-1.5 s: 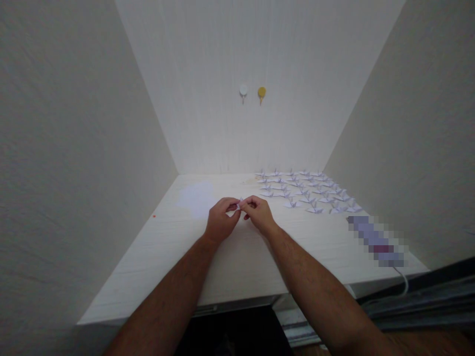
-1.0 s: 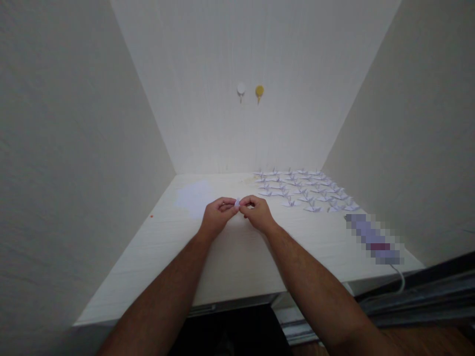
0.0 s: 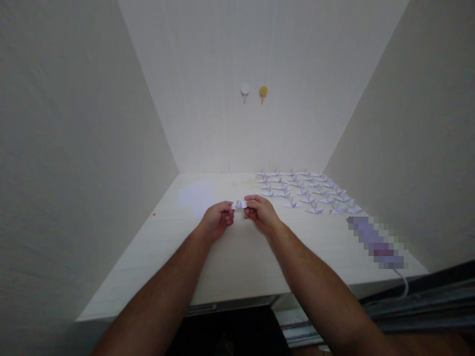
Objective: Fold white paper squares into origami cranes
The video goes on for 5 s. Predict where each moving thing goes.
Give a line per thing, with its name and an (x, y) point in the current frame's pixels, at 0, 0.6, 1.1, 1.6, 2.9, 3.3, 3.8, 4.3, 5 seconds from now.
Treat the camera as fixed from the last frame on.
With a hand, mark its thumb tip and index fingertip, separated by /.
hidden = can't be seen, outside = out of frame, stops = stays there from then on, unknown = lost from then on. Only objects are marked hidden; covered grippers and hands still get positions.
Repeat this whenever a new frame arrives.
white origami crane: (239, 205) (239, 205) (238, 203) (236, 204) (240, 208) (240, 208) (241, 215) stops
right hand: (246, 203)/(247, 198) (244, 204)/(245, 200) (242, 205)/(246, 203) (241, 208)/(242, 204) (241, 204)/(246, 205) (239, 209)/(241, 209) (241, 212)/(243, 211) stops

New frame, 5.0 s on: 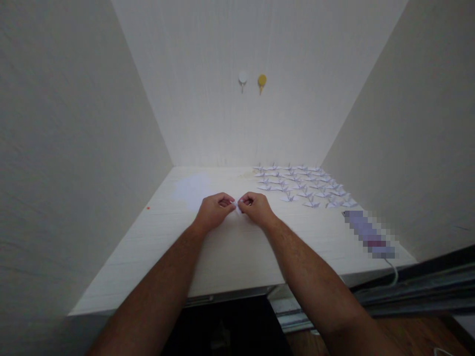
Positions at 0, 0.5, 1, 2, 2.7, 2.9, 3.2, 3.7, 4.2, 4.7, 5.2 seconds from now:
right hand: (239, 204)/(239, 205) (238, 204)/(239, 205) (238, 203)/(239, 203) (235, 207)/(239, 194) (237, 203)/(240, 207) (236, 206)/(239, 207) (236, 204)/(239, 206) (238, 206)/(241, 207) (235, 201)/(239, 199) stops

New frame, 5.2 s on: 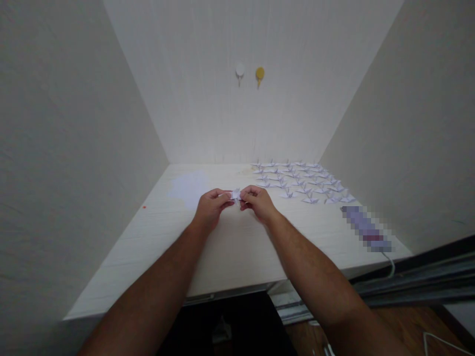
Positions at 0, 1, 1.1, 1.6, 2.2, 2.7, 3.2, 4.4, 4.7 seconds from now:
white origami crane: (235, 195) (238, 199) (237, 200) (234, 195) (238, 206) (236, 199) stops
right hand: (239, 194)/(242, 197) (248, 199)/(248, 203) (248, 199)/(248, 202) (241, 195)/(242, 198) (239, 200)/(241, 201) (238, 199)/(240, 199) (236, 201)/(239, 197) (236, 200)/(241, 200) (242, 197)/(244, 200)

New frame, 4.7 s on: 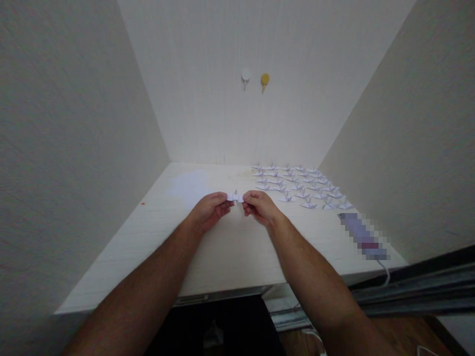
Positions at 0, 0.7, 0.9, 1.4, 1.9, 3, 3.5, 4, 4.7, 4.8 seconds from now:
white origami crane: (235, 198) (235, 199) (235, 198) (235, 198) (239, 197) (239, 195) (249, 200) (265, 198) stops
left hand: (229, 196)/(229, 198) (228, 196)/(231, 197) (227, 194)/(229, 196) (226, 194)/(226, 197) (229, 197)/(226, 200) (235, 198)/(233, 202) (242, 203)/(241, 206) stops
right hand: (242, 198)/(244, 201) (247, 198)/(248, 202) (246, 199)/(249, 202) (247, 200)/(249, 202) (250, 199)/(252, 201) (244, 194)/(248, 193) (255, 204)/(256, 209) (273, 200)/(271, 202) stops

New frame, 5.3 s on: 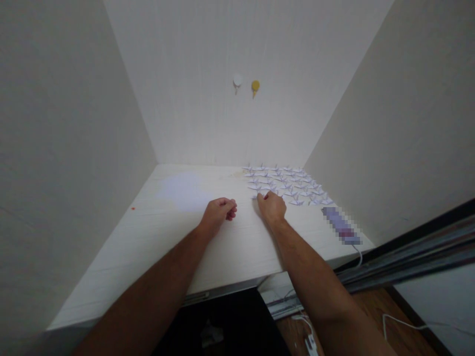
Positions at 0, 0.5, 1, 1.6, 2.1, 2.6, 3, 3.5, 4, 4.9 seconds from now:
white paper square: hidden hidden (192, 185) (188, 182) (179, 185) (186, 191) (205, 199) (219, 208) (216, 201) (227, 190)
left hand: (238, 201)/(235, 208) (229, 201)/(230, 203) (189, 182)/(189, 178) (182, 187)/(177, 185) (169, 190)/(167, 185) (186, 194)/(184, 189) (204, 203)/(203, 201) (217, 209)/(218, 206) (205, 203)/(205, 204) (214, 179)/(214, 188)
right hand: (261, 194)/(264, 201) (236, 191)/(237, 200) (242, 202)/(233, 199) (239, 201)/(232, 201) (239, 201)/(232, 202) (239, 203)/(232, 202) (238, 203)/(232, 203) (225, 205)/(222, 200) (231, 198)/(227, 200) (237, 190)/(241, 193)

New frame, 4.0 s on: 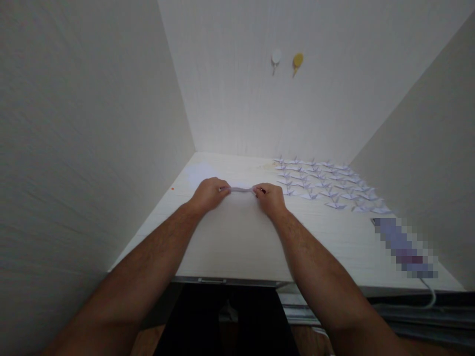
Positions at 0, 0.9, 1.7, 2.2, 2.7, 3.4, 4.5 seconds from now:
white paper square: (241, 190) (252, 180) (266, 194) (259, 187) (259, 186) (256, 183) (256, 183)
left hand: (229, 191)/(230, 192) (239, 167)/(240, 177) (257, 196)/(253, 198) (250, 190)/(244, 190) (249, 189)/(247, 187) (245, 183)/(243, 183) (244, 183)/(239, 183)
right hand: (256, 189)/(252, 190) (263, 181)/(267, 185) (272, 187)/(280, 194) (275, 186)/(273, 179) (265, 192)/(266, 188) (269, 185)/(274, 174) (269, 190)/(272, 180)

